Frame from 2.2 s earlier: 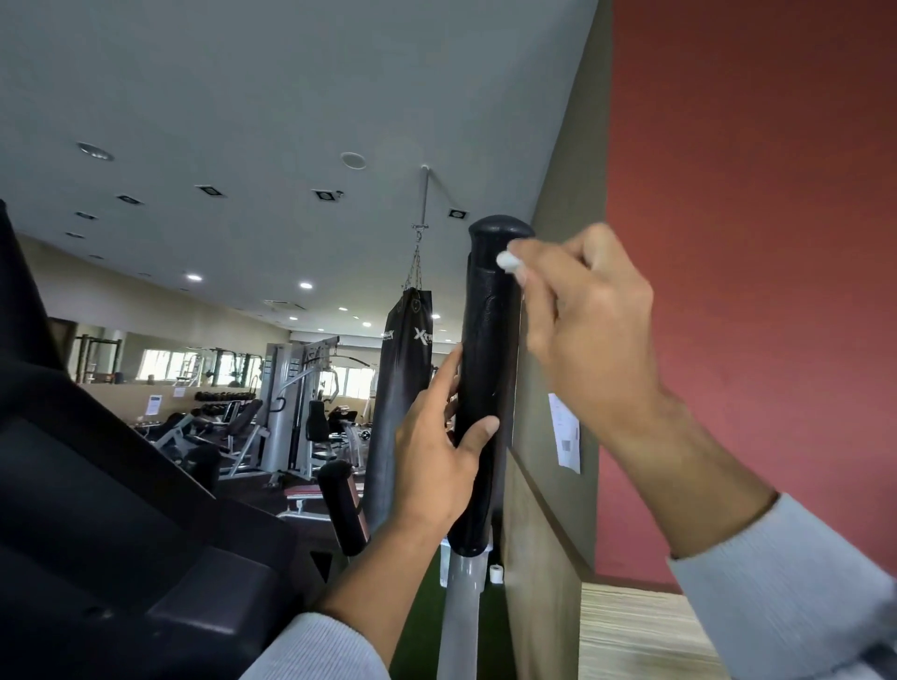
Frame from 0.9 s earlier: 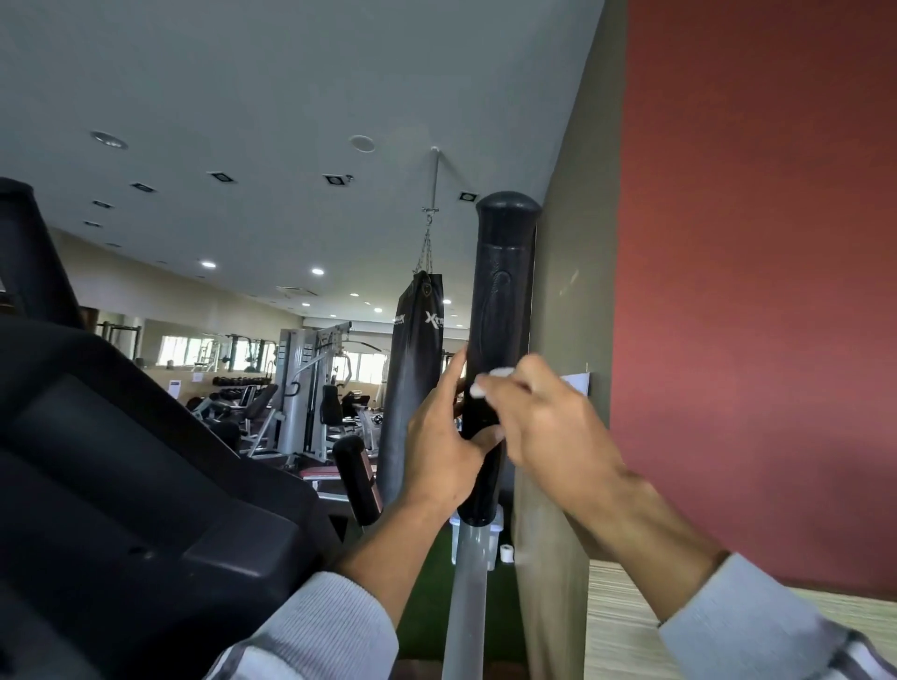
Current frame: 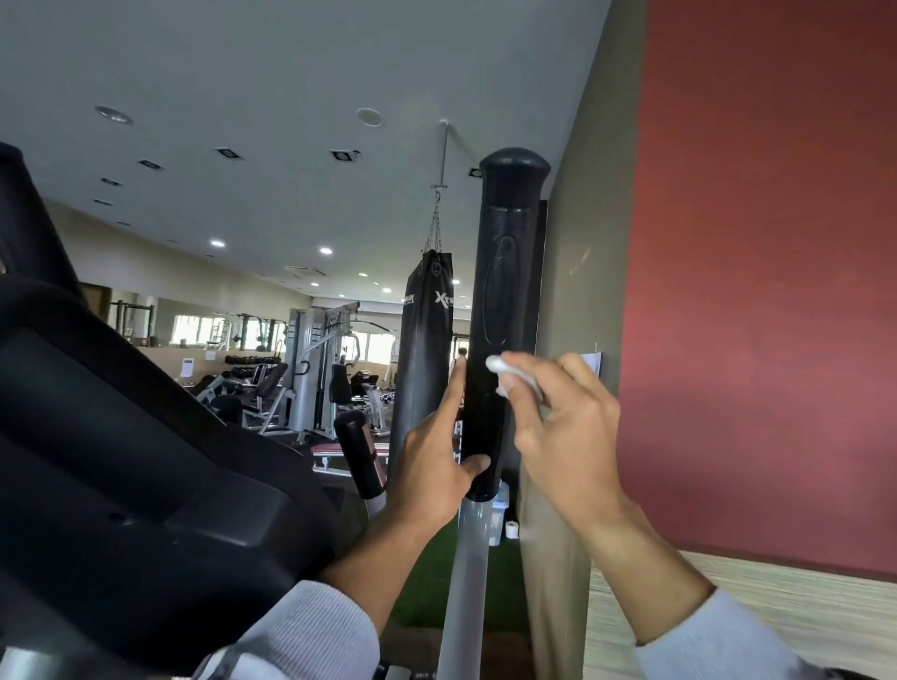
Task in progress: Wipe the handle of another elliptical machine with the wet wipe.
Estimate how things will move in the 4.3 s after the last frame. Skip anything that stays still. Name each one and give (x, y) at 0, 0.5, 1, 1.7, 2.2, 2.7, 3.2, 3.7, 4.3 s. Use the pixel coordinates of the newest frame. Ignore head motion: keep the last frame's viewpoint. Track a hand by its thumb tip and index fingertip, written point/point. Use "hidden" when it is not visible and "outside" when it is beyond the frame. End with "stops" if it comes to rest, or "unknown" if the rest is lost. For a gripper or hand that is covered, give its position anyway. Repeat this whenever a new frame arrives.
white wet wipe: (505, 369) (495, 436) (472, 384) (487, 401) (504, 481) (482, 500) (471, 450) (484, 505) (506, 514)
left hand: (489, 457)/(457, 358) (487, 472)/(454, 377) (479, 472)/(461, 383) (475, 489)/(453, 398) (469, 494)/(451, 401) (458, 410)/(431, 355) (489, 398)/(457, 331) stops
right hand: (513, 373)/(503, 351) (497, 450)/(488, 427) (480, 405)/(470, 380) (497, 409)/(491, 391) (513, 488)/(502, 470) (486, 532)/(477, 504) (477, 472)/(472, 445) (491, 520)/(479, 501) (521, 525)/(504, 507)

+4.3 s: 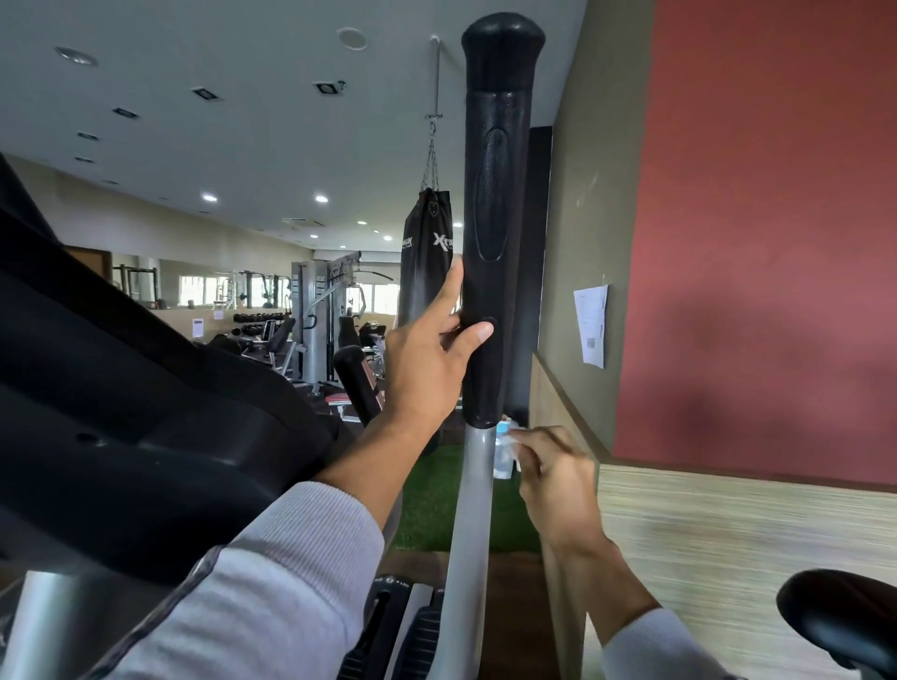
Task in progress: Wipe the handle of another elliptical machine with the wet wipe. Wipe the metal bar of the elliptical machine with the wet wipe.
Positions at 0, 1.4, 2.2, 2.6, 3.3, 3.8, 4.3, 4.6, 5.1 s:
white wet wipe: (510, 439) (536, 546) hidden hidden hidden outside outside outside (580, 657)
left hand: (487, 325)/(450, 258) (478, 537)/(461, 483) unknown
right hand: (525, 449)/(508, 433) (543, 547)/(535, 522) unknown

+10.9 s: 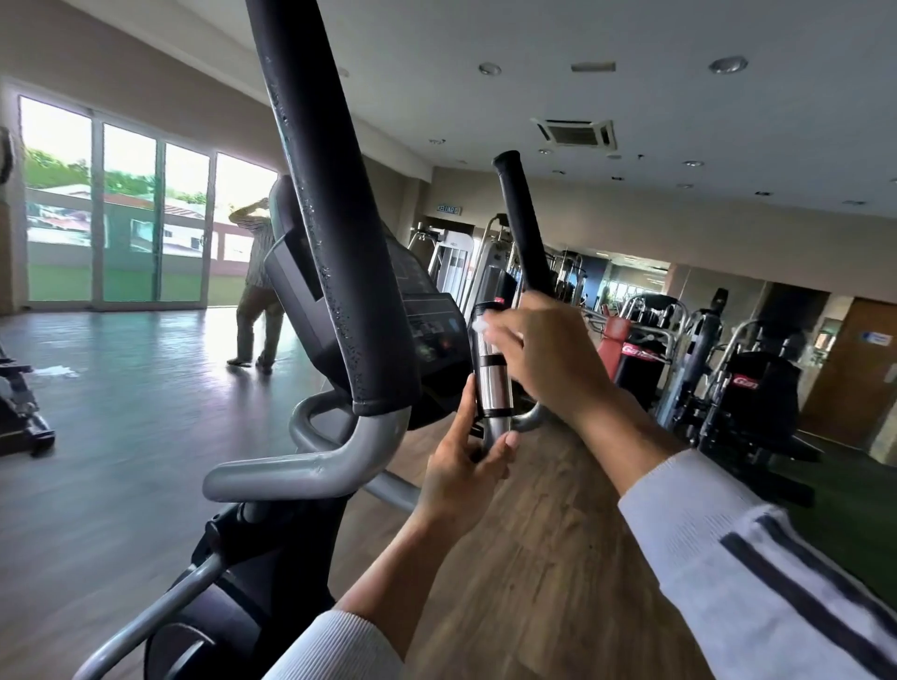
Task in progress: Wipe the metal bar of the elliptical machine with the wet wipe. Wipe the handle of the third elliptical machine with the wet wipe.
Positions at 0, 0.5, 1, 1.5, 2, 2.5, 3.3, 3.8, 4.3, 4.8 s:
white wet wipe: (481, 325) (477, 321) (479, 393) (474, 333) (485, 363) (494, 376) outside outside outside outside
left hand: (515, 432)/(473, 368) (511, 434)/(471, 369) (514, 436)/(476, 367) (512, 434)/(472, 367) (513, 434)/(472, 368) (510, 439)/(472, 369) outside outside outside outside
right hand: (483, 324)/(484, 324) (484, 318)/(484, 323) (484, 403)/(485, 394) (477, 331)/(481, 336) (491, 365)/(486, 354) (499, 383)/(496, 372) outside outside outside outside

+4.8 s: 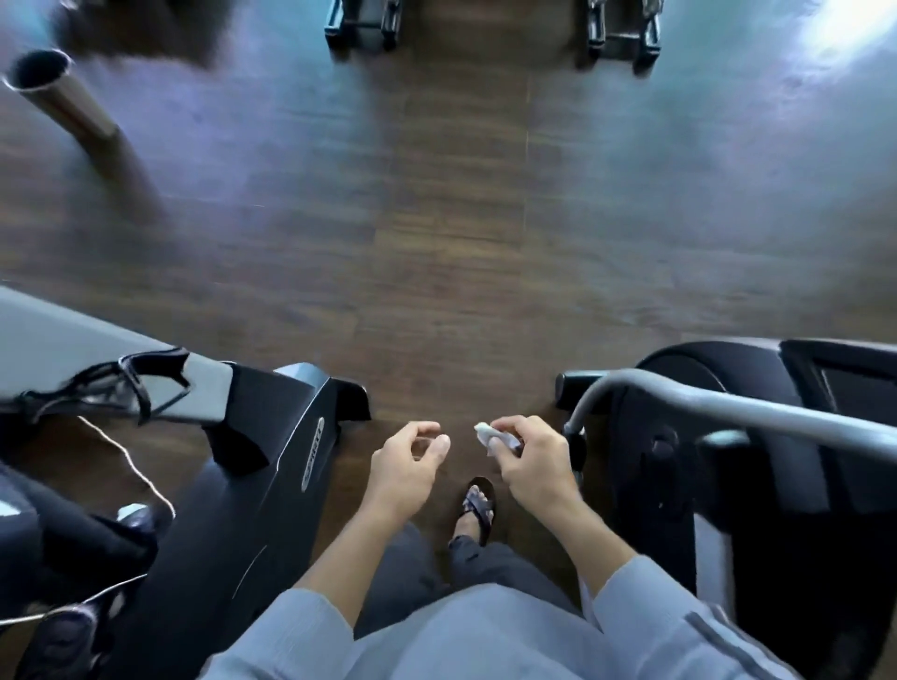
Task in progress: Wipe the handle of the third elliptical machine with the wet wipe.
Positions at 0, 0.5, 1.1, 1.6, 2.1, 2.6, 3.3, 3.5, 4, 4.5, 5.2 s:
white wet wipe: (493, 436) (509, 251) (644, 107) (785, 29) (884, 3) outside outside outside outside outside outside
left hand: (446, 437)/(445, 431) (470, 239)/(467, 241) (606, 91)/(602, 96) (759, 5)/(753, 12) outside outside outside outside outside outside outside
right hand: (494, 438)/(491, 430) (508, 253)/(505, 250) (641, 111)/(641, 107) (784, 31)/(785, 26) (881, 5)/(883, 1) outside outside outside outside outside outside

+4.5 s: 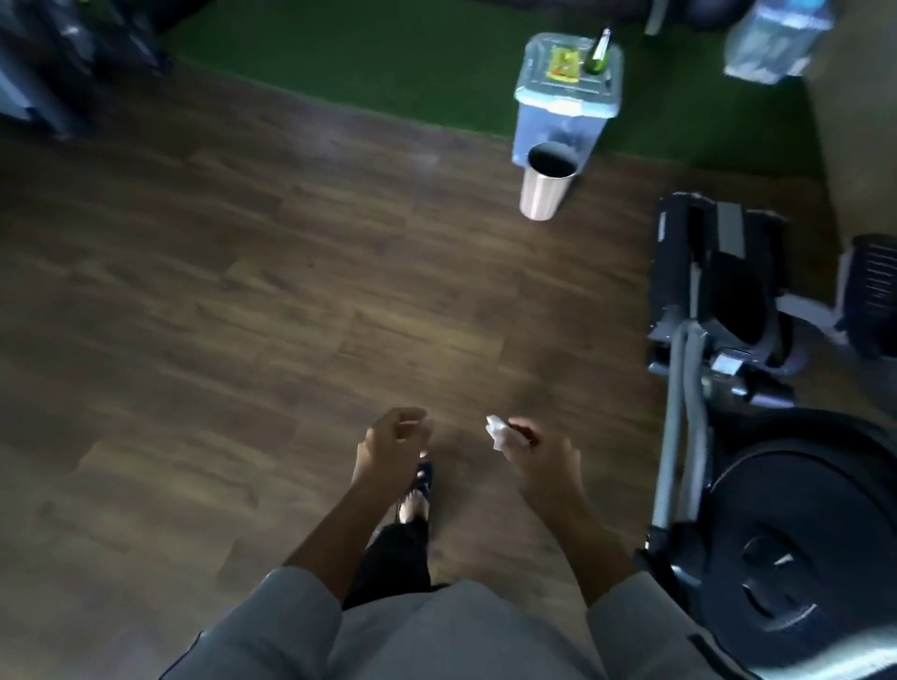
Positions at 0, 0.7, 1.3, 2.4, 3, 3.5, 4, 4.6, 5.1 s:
white wet wipe: (500, 432) (606, 252) (818, 167) outside outside outside outside outside outside
left hand: (434, 418)/(432, 413) (560, 229)/(559, 232) (778, 153)/(769, 160) outside outside outside outside outside outside
right hand: (496, 424)/(496, 435) (605, 244)/(602, 254) (819, 159)/(812, 169) outside outside outside outside outside outside

